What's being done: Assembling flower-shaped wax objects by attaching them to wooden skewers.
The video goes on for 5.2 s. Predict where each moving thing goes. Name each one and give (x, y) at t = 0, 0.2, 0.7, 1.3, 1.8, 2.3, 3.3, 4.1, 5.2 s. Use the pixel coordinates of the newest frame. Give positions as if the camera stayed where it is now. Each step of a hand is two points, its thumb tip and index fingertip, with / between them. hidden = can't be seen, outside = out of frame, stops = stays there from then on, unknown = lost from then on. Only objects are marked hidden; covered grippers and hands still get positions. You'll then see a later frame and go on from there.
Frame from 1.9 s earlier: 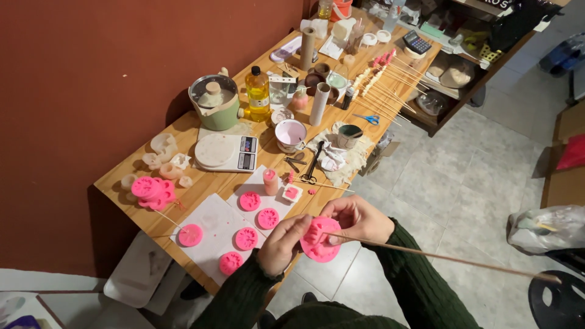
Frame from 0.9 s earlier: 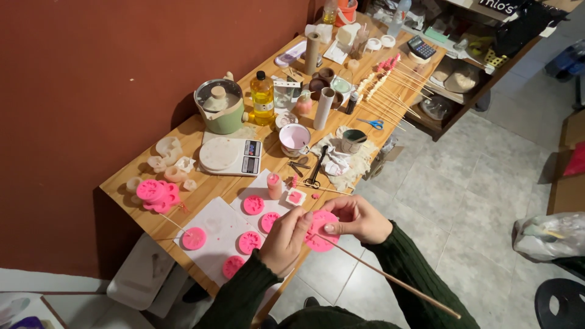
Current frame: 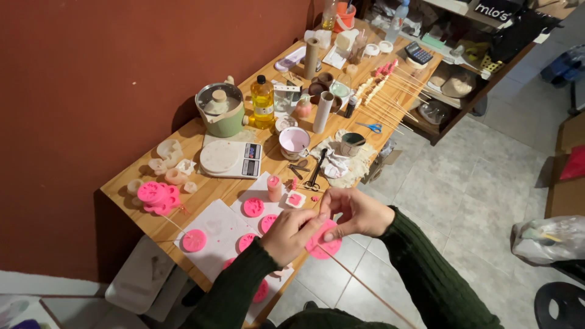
round pink silicone mold: (324, 240) (325, 244) (323, 238) (316, 206) (315, 213) (315, 215) (321, 222) (316, 228) (313, 233)
pink wax flower on wooden skewer: (321, 242) (323, 245) (321, 240) (317, 208) (316, 215) (316, 216) (321, 220) (318, 225) (313, 232)
left hand: (324, 218)/(308, 237) (320, 216)/(309, 243) (306, 215)/(315, 228) (307, 220)/(312, 223) (297, 214)/(308, 222) (291, 218)/(308, 226) (298, 211)/(312, 215) (300, 208)/(313, 212) (295, 211)/(312, 218)
right hand: (326, 241)/(322, 216) (331, 245)/(326, 223) (328, 230)/(327, 217) (319, 214)/(311, 213) (319, 218)/(311, 221) (321, 220)/(316, 226) (326, 227)/(318, 222) (316, 240)/(316, 228) (321, 236)/(312, 231)

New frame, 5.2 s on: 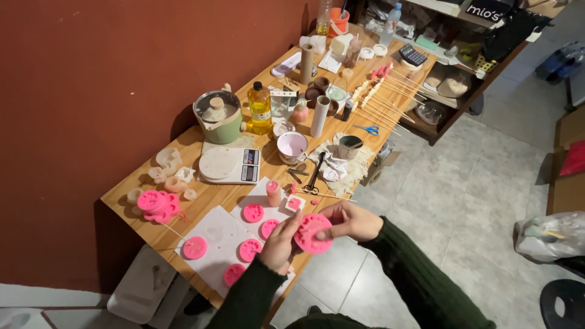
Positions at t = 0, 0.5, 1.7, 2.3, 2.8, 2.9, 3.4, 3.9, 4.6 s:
round pink silicone mold: (314, 233) (314, 219) (359, 164) (313, 185) (283, 206) (283, 207) (287, 208) (279, 191) (289, 199)
pink wax flower on wooden skewer: (314, 232) (313, 218) (358, 164) (311, 186) (283, 205) (283, 207) (286, 209) (279, 191) (290, 201)
left hand: (295, 211)/(312, 218) (275, 206)/(284, 214) (316, 120)/(304, 126) (306, 162)/(302, 182) (263, 194)/(280, 206) (263, 193)/(280, 205) (268, 201)/(279, 198) (260, 193)/(273, 189) (272, 196)/(282, 191)
right hand: (321, 235)/(312, 231) (319, 216)/(319, 216) (367, 161)/(360, 159) (316, 185)/(312, 175) (297, 207)/(291, 202) (300, 204)/(294, 202) (306, 200)/(296, 204) (298, 196)/(292, 199) (309, 194)/(299, 195)

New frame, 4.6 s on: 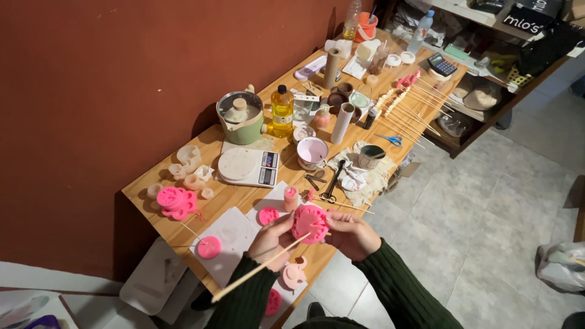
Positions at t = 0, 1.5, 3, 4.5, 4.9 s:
round pink silicone mold: (310, 224) (308, 217) (327, 217) (238, 232) (270, 227)
pink wax flower on wooden skewer: (310, 226) (315, 219) (336, 219) (364, 237) (414, 262)
left hand: (292, 219)/(303, 214) (294, 222)/(299, 217) (305, 224)/(315, 221) (275, 238)/(260, 218) (416, 294)/(409, 242)
right hand: (330, 221)/(320, 221) (302, 235)/(320, 207) (329, 231)/(340, 209) (377, 252)/(363, 232) (435, 277)/(392, 260)

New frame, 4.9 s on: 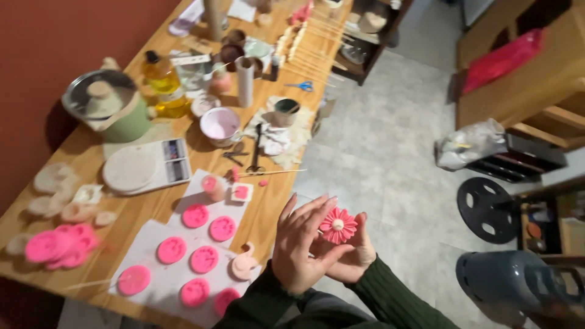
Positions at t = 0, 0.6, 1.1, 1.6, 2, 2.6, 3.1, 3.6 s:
pink wax flower on wooden skewer: (338, 226) (457, 158) (467, 91) (399, 12) outside (314, 9) (306, 3) (306, 3)
left hand: (350, 245)/(329, 203) (465, 169)/(484, 135) (477, 96)/(476, 61) (413, 17)/outside (350, 37)/(338, 23) (333, 71)/(325, 64) (332, 63)/(326, 58) (336, 61)/(333, 55)
right hand: (363, 217)/(323, 215) (446, 181)/(439, 185) (446, 122)/(443, 112) (405, 39)/(403, 36) (359, 1)/(359, 1) (333, 19)/(333, 20) (334, 20)/(333, 21) outside

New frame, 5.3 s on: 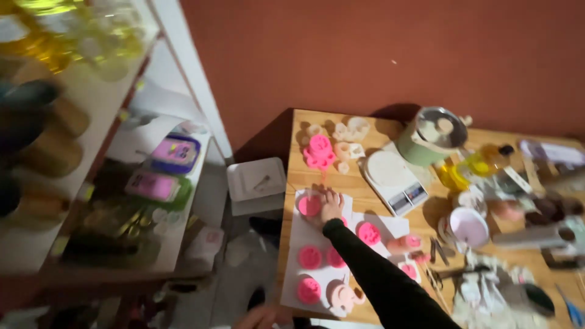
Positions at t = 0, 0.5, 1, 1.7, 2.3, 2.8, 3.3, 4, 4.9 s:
round pink silicone mold: (309, 205) (382, 248) (427, 291) (420, 297) (424, 309) (426, 312) (430, 287) (429, 302) (423, 314)
pink wax flower on wooden skewer: (309, 204) (382, 249) (430, 289) (424, 295) (427, 306) (429, 309) (431, 285) (429, 301) (420, 314)
left hand: (271, 318)/(278, 313) (364, 258)/(367, 244) (412, 288)/(405, 293) (409, 294)/(410, 298) (415, 294)/(403, 298) (421, 284)/(409, 298) (414, 279)/(411, 283) (424, 272)/(416, 292) (445, 298)/(413, 294)
right hand: (304, 215)/(318, 191) (362, 265)/(404, 244) (397, 301)/(454, 281) (420, 303)/(415, 289) (419, 313)/(414, 300) (426, 318)/(421, 303) (433, 296)/(429, 275) (417, 306)/(424, 288) (413, 306)/(424, 294)

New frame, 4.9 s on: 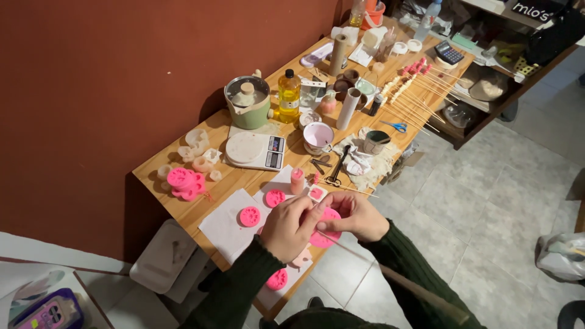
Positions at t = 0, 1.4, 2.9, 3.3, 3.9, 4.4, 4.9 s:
round pink silicone mold: (324, 228) (314, 204) (324, 203) (321, 209) (318, 204) (323, 209) (318, 198)
pink wax flower on wooden skewer: (324, 230) (314, 206) (326, 202) (323, 207) (319, 202) (324, 207) (318, 195)
left hand: (322, 207)/(308, 223) (298, 192)/(299, 207) (311, 194)/(309, 212) (302, 194)/(307, 212) (301, 197)/(304, 209) (305, 197)/(310, 193) (304, 196)/(300, 193)
right hand: (318, 229)/(319, 215) (323, 217)/(319, 202) (316, 210)/(320, 200) (315, 215)/(319, 210) (317, 211)/(320, 199) (324, 219)/(329, 205) (322, 206)/(323, 195)

